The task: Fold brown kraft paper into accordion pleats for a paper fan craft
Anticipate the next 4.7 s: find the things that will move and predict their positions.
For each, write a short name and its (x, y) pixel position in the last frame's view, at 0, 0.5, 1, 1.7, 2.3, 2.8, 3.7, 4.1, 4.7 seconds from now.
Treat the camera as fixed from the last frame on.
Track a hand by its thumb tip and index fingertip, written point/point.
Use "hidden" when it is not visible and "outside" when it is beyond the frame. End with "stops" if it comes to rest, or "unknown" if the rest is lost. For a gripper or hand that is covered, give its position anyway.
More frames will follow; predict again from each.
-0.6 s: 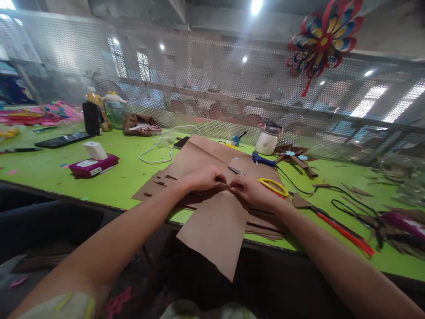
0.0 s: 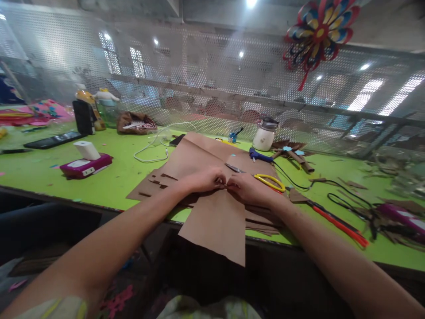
brown kraft paper strip: (218, 222) (221, 216) (221, 219) (213, 224) (221, 221) (228, 220) (232, 227) stops
left hand: (225, 187)/(224, 187) (219, 185)/(221, 186) (218, 186)/(222, 189) (223, 177)/(219, 185) (219, 174)/(224, 179) (226, 175)/(221, 185) (232, 182)/(234, 186) (231, 183)/(232, 185) (233, 187)/(232, 188)
right hand: (230, 188)/(228, 189) (236, 191)/(234, 192) (244, 195)/(240, 196) (238, 196)/(236, 193) (237, 186)/(232, 186) (238, 181)/(233, 182) (234, 179)/(239, 189) (237, 180)/(240, 188) (235, 183)/(238, 190)

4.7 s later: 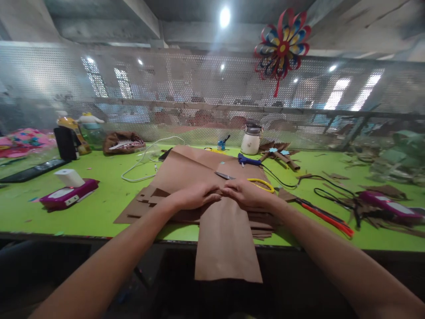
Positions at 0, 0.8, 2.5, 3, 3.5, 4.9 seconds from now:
brown kraft paper strip: (226, 237) (228, 235) (196, 211) (208, 229) (224, 229) (228, 228)
right hand: (224, 192)/(229, 199) (229, 187)/(236, 194) (228, 182)/(227, 183) (219, 195)/(219, 198) (226, 195)/(226, 198) (235, 200)/(239, 202)

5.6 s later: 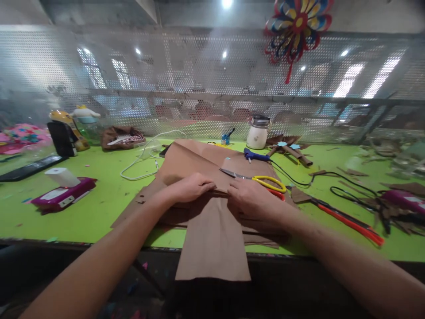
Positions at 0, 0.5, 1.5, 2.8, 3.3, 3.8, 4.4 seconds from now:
brown kraft paper strip: (214, 237) (225, 241) (233, 236) (234, 236) (228, 240) (208, 221) (222, 240)
right hand: (237, 209)/(234, 204) (231, 196)/(230, 199) (231, 187)/(235, 194) (234, 188)/(240, 197) (242, 179)/(229, 167) (234, 189)/(223, 190) (227, 198)/(225, 198)

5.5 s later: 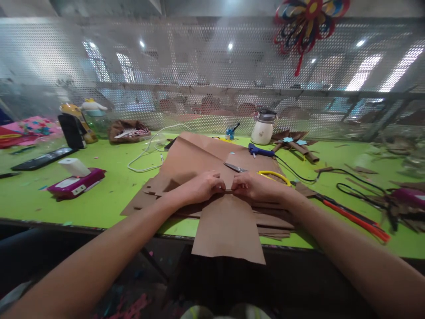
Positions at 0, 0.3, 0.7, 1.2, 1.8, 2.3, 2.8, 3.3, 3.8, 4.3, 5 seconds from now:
brown kraft paper strip: (228, 226) (223, 229) (226, 224) (224, 217) (219, 228) (221, 224) (221, 227) (230, 225) (230, 223) (235, 220) (246, 212)
left hand: (223, 188)/(225, 192) (225, 190)/(223, 187) (222, 189)/(219, 191) (214, 189)/(219, 194) (213, 189)/(216, 193) (219, 181)/(217, 193) (222, 186)/(222, 194) (226, 183)/(224, 192) (228, 186)/(228, 188) (225, 182)/(225, 185) (228, 180)/(224, 189)
right hand: (238, 191)/(234, 195) (236, 192)/(237, 195) (241, 193)/(240, 195) (249, 199)/(245, 197) (240, 199)/(239, 199) (236, 195)/(230, 194) (230, 189)/(227, 185) (233, 182)/(237, 189) (234, 180)/(236, 184) (236, 180)/(232, 183) (248, 172)/(247, 177)

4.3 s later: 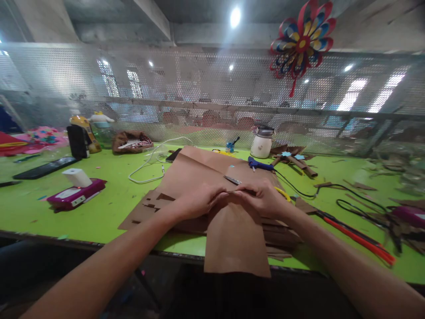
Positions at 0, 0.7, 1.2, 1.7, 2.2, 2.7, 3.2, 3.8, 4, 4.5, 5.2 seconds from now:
brown kraft paper strip: (236, 237) (248, 229) (246, 244) (220, 227) (225, 238) (227, 230) (230, 225) (230, 227) (230, 230) (232, 241) (219, 239)
left hand: (226, 197)/(226, 199) (230, 195)/(225, 204) (224, 196)/(221, 208) (213, 172)/(216, 174) (226, 203)/(223, 202) (219, 202)/(218, 202) (218, 202)/(222, 204) (214, 205)/(222, 207) (218, 206)/(222, 209) (222, 199)/(219, 207) (227, 202)/(228, 207)
right hand: (237, 195)/(233, 198) (249, 187)/(248, 192) (244, 205)/(229, 187) (235, 193)/(234, 197) (225, 203)/(225, 204) (233, 205)/(232, 208) (233, 205)/(234, 207) (243, 208)/(243, 210) (244, 211)/(242, 211) (243, 217)/(240, 213) (234, 205)/(230, 203)

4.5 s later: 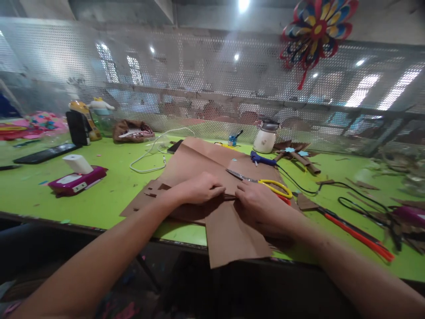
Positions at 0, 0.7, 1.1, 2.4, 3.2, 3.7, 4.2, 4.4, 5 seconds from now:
brown kraft paper strip: (232, 232) (220, 229) (220, 233) (232, 219) (230, 207) (218, 225) (223, 228) (221, 228) (227, 223)
left hand: (224, 192)/(220, 199) (229, 194)/(229, 199) (229, 196)/(228, 200) (224, 189)/(225, 190) (225, 182)/(233, 188) (220, 171)/(225, 178) (225, 192)/(222, 195) (223, 189)/(222, 193) (227, 195)/(225, 199)
right hand: (245, 209)/(241, 206) (236, 197)/(231, 195) (234, 198)/(234, 204) (244, 185)/(243, 190) (249, 185)/(237, 167) (237, 191)/(229, 197) (228, 196)/(226, 198) (231, 195)/(228, 197) (231, 198)/(231, 200)

